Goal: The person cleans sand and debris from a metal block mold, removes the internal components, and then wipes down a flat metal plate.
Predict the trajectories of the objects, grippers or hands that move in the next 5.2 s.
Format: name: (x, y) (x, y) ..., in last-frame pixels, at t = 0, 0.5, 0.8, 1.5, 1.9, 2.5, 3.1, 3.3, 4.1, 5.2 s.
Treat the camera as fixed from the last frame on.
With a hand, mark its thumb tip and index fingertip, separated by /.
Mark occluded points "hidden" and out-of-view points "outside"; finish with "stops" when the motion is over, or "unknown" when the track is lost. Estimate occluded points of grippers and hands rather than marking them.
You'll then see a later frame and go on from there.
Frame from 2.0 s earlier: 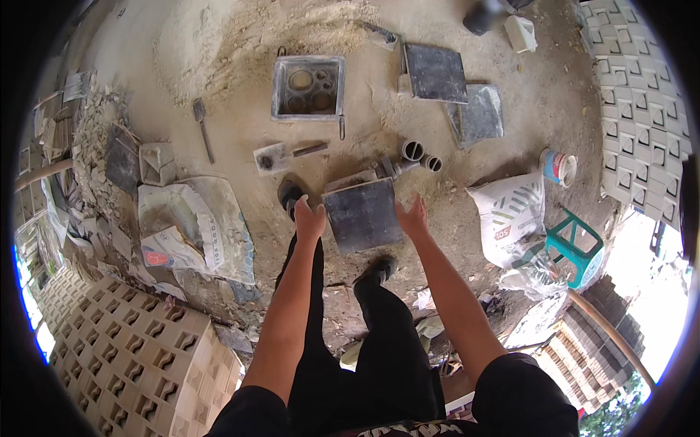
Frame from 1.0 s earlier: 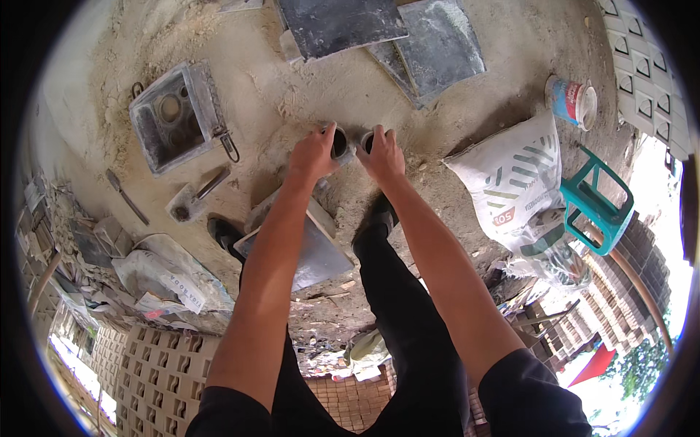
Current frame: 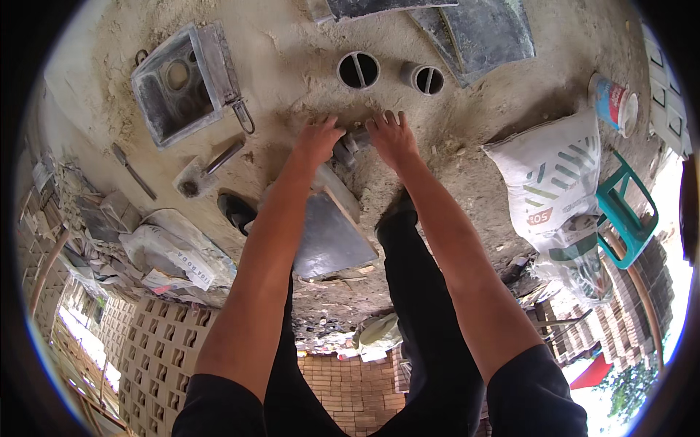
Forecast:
square metal block mold: (184, 85) (184, 85) (184, 85) (184, 85) (184, 85) (184, 85) (186, 87) (179, 90) (170, 96) (170, 96)
dark flat square plate: (388, 4) (388, 4) (388, 4) (388, 4) (388, 4) (388, 4) (388, 4) (388, 4) outside outside
small gray pipe insert: (343, 154) (303, 80) stops
small gray pipe insert: (360, 139) (384, 103) (384, 103) (384, 103) (384, 103) hidden hidden hidden hidden hidden
left hand: (329, 153)/(337, 132) (323, 111)/(308, 106) (321, 127)/(312, 121) (246, 185)/(245, 179) (175, 200)/(181, 193) (172, 111)/(156, 118) (166, 92)/(158, 96) (164, 49)/(148, 51) outside/(322, 3) (166, 18)/(169, 14)
right hand: (377, 138)/(374, 124) (370, 124)/(386, 112) (346, 165)/(352, 151) (352, 193)/(369, 177) (217, 177)/(241, 159) (215, 49)/(254, 20) (213, 36)/(232, 18) (206, 8)/outside outside outside

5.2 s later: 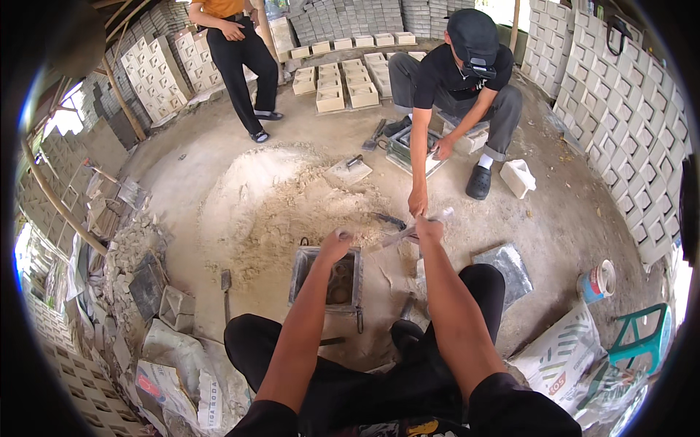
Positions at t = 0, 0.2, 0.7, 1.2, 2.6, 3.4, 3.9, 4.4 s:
dark flat square plate: (413, 231) (378, 230) (349, 233) (343, 233) (358, 256) (362, 245) stops
metal tamper with flat square head: (330, 341) (330, 341) (330, 341) (330, 341) (404, 188) (427, 267) stops
left hand: (353, 235)/(347, 233) (324, 252)/(320, 251) (306, 273)/(299, 272) (287, 287)/(282, 285) (350, 239)/(335, 219) (393, 261)/(391, 240) (340, 255)/(331, 239) (329, 290)/(319, 287)
right hand: (419, 219)/(425, 222) (384, 219)/(394, 210) (359, 247)/(365, 233) (340, 245)/(344, 232) (388, 226)/(397, 222) (424, 284)/(430, 278) (394, 235)/(399, 231) (346, 292)/(355, 289)

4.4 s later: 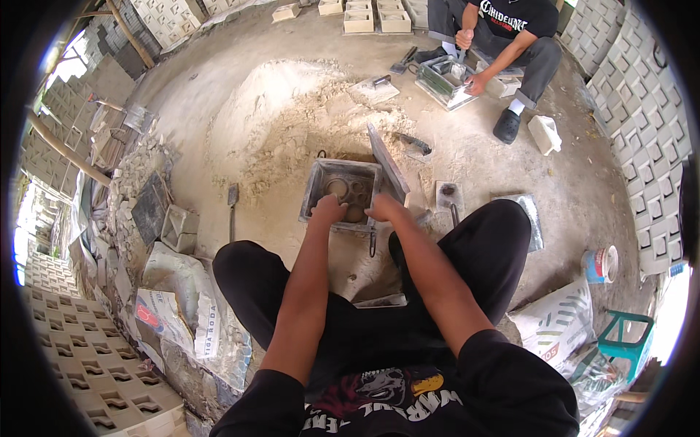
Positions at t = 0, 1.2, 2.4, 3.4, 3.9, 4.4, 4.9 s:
square metal block mold: (342, 194) (332, 201) (282, 186) (288, 183) (311, 192) (318, 202) (329, 205)
dark flat square plate: (387, 164) (386, 156) (345, 204) (335, 200) (350, 206) stops
left hand: (345, 207)/(335, 203) (365, 216)/(358, 204) (253, 182)/(251, 182) (268, 181)/(264, 184) (315, 195)/(308, 194) (349, 218)/(339, 213) (293, 198)/(285, 199)
right hand: (363, 211)/(373, 209) (393, 172)/(401, 165) (373, 214)/(382, 218) (355, 205)/(362, 205) (356, 181)/(359, 187) (354, 180)/(351, 188) (359, 196)/(366, 199)

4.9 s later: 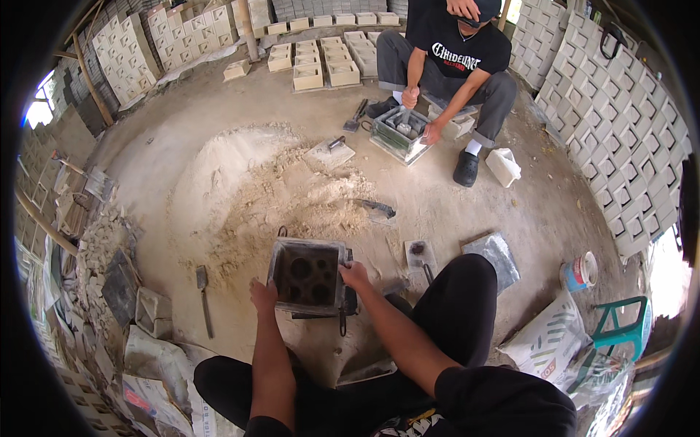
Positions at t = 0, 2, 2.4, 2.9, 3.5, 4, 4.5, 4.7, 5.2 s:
square metal block mold: (307, 275) (322, 265) (300, 266) (284, 269) (303, 259) (316, 253) (303, 265) (309, 265) (308, 262)
left hand: (270, 275)/(262, 276) (289, 263)/(297, 272) (281, 240)/(281, 250) (251, 251)/(250, 260) (281, 236)/(278, 250) (308, 236)/(300, 246) (289, 251)/(277, 259) (295, 252)/(281, 253) (343, 242)/(335, 225)
right hand: (337, 265)/(344, 265) (320, 244)/(326, 247) (338, 227)/(337, 232) (298, 254)/(300, 265) (319, 236)/(317, 246) (334, 231)/(336, 248) (321, 246)/(321, 258) (338, 242)/(336, 250) (382, 229)/(379, 236)

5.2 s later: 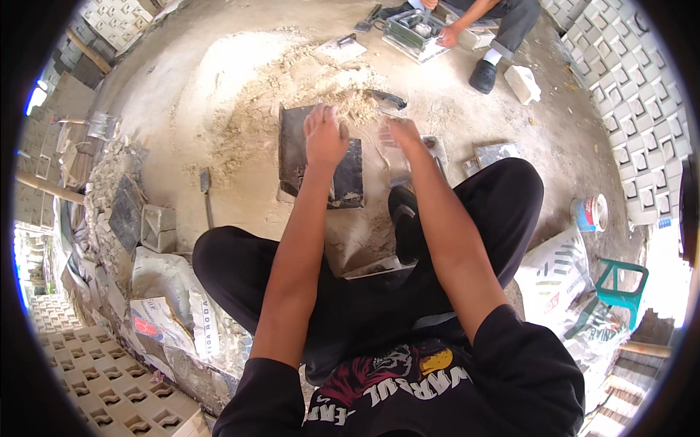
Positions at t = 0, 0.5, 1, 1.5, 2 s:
left hand: (343, 123)/(334, 106) (402, 152)/(402, 135) (439, 202)/(435, 173) (439, 205)/(431, 175) (495, 122)/(489, 110)
right hand: (384, 116)/(382, 125) (437, 149)/(446, 157) (474, 202)/(484, 201) (458, 201)/(482, 203) (569, 92)/(573, 89)

